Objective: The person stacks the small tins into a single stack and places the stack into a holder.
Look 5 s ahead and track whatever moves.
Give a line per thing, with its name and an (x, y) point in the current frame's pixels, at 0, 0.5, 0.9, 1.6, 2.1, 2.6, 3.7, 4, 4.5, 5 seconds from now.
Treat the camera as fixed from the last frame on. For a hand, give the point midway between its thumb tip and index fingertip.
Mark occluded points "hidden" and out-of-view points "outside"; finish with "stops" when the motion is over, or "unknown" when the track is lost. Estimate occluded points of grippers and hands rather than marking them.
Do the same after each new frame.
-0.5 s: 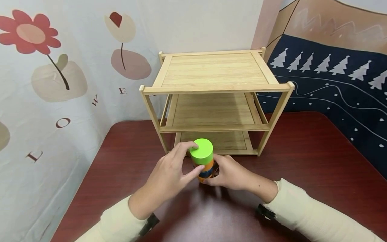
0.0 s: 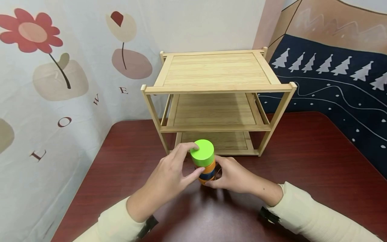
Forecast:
stack of green, orange and blue tins: (205, 163) (206, 161) (209, 160) (211, 156) (212, 152) (212, 146) (216, 132) (218, 125) (218, 111) (216, 102)
left hand: (195, 159) (196, 158) (198, 158) (200, 152) (200, 146) (202, 138) (207, 119) (209, 110) (209, 95) (207, 82)
right hand: (199, 175) (200, 174) (202, 174) (205, 170) (204, 168) (205, 163) (207, 150) (207, 142) (209, 132) (208, 125)

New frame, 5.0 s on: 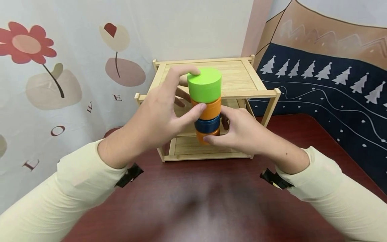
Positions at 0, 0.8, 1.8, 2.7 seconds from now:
stack of green, orange and blue tins: (206, 108) (208, 89) (209, 72) (209, 58)
left hand: (196, 90) (199, 68) (201, 48) (204, 34)
right hand: (200, 129) (200, 113) (200, 97) (200, 81)

